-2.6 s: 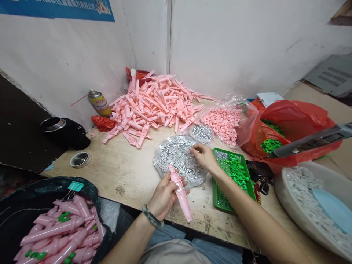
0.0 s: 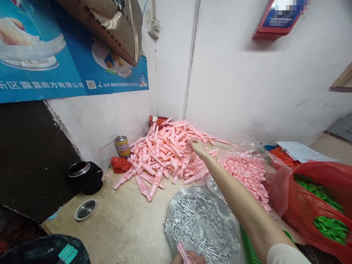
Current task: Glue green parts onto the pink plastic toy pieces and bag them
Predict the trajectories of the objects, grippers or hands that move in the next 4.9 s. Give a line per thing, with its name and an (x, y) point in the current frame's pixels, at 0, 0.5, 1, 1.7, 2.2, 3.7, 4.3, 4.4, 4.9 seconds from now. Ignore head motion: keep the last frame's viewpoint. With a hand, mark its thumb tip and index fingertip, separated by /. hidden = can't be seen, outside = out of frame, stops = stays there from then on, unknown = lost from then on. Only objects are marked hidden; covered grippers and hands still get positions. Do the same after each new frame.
pink plastic toy body: hidden hidden hidden outside outside (203, 250) outside outside outside
pink plastic shell half: hidden (172, 147) (184, 159) outside outside hidden hidden hidden hidden
right hand: (188, 142)/(190, 142) (172, 152)/(173, 148) (190, 164)/(188, 158) outside outside (252, 195)/(249, 193) outside outside outside

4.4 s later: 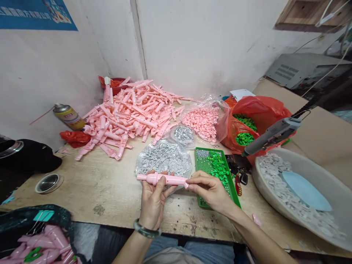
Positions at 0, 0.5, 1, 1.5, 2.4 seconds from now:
pink plastic toy body: (164, 180) (164, 179) (178, 192) (178, 194) (173, 181)
small green plastic crank: hidden hidden hidden (186, 182) (182, 189)
left hand: (164, 175)/(155, 171) (164, 175)/(155, 171) (176, 183)/(166, 172) (175, 173)/(181, 177) (176, 180)/(177, 178)
right hand: (189, 185)/(185, 182) (190, 181)/(187, 174) (209, 160)/(205, 158) (189, 184)/(184, 179) (181, 192)/(179, 186)

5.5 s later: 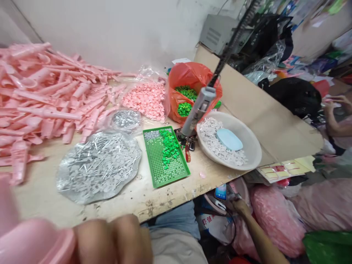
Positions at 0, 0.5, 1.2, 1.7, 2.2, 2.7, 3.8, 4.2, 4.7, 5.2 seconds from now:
pink plastic toy body: hidden hidden (80, 211) (93, 208) (110, 211) (126, 202) (132, 203) (127, 210) outside hidden
small green plastic crank: hidden hidden (92, 198) (104, 197) hidden hidden hidden hidden hidden hidden
grey electric screwdriver: (197, 112) (197, 112) (197, 112) (197, 112) (191, 121) (182, 133) (210, 169) (197, 197) (130, 202) (156, 124)

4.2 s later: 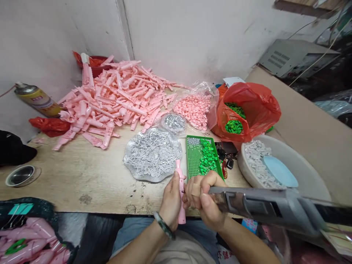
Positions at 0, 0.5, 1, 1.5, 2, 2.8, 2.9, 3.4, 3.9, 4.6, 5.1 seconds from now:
pink plastic toy body: (181, 193) (125, 212) hidden hidden hidden hidden hidden hidden hidden hidden hidden
grey electric screwdriver: (264, 205) hidden (258, 134) stops
pink plastic toy body: hidden hidden hidden (146, 121) (166, 172) (156, 175) (154, 176) (168, 195) (152, 177) (159, 178) (156, 174)
left hand: (180, 170)/(188, 184) (138, 189)/(142, 197) (65, 184)/(66, 176) (145, 123)/(142, 121) (148, 161)/(148, 166) (162, 166)/(162, 167) (160, 166)/(161, 169) (159, 174)/(162, 179) (156, 168)/(160, 168) (154, 168)/(159, 168) (159, 167)/(163, 168)
right hand: (202, 195)/(204, 195) (203, 193)/(200, 193) (201, 167)/(216, 144) (173, 126)/(172, 126) (174, 127)/(171, 127) (168, 178)/(162, 180) (167, 177)/(163, 179) (162, 158)/(160, 158) (162, 182)/(157, 176) (172, 158)/(171, 161) (164, 172)/(164, 176)

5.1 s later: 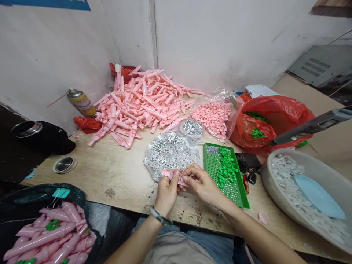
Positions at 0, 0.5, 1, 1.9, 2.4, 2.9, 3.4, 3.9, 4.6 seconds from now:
pink plastic toy body: (177, 177) (174, 187) (176, 195) (179, 192) (169, 191) (174, 191) (170, 177) (178, 173) (176, 176)
pink plastic shell half: hidden hidden hidden hidden hidden hidden (169, 142) (179, 170) (176, 173)
left hand: (181, 170)/(182, 171) (171, 170)/(173, 173) (176, 186)/(175, 172) (183, 184)/(182, 169) (165, 176)/(164, 171) (167, 178)/(163, 176) (164, 167)/(163, 164) (178, 168)/(175, 165) (175, 174)/(177, 168)
right hand: (185, 177)/(185, 180) (177, 162)/(175, 165) (177, 160)/(175, 161) (177, 170)/(176, 166) (168, 127)/(165, 121) (163, 127)/(164, 130) (170, 145)/(165, 139) (182, 176)/(177, 164) (180, 179)/(175, 170)

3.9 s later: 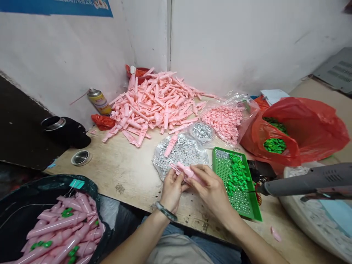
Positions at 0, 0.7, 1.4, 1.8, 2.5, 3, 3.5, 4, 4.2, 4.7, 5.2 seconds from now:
pink plastic toy body: (187, 175) (185, 177) (182, 175) (184, 175) (187, 171) (180, 178) (186, 178) (188, 170) (192, 167) (189, 173) (186, 166)
left hand: (188, 170)/(185, 167) (185, 176)/(186, 170) (186, 166)/(183, 166) (187, 167)/(184, 168) (184, 167)/(185, 164) (186, 171)/(183, 175) (183, 170)/(184, 168) (185, 165)/(185, 157) (182, 159)/(182, 157) (174, 158)/(174, 156) (178, 162)/(176, 159)
right hand: (191, 178)/(186, 166) (190, 181)/(184, 171) (187, 182)/(184, 170) (191, 184)/(183, 173) (192, 178)/(186, 174) unknown

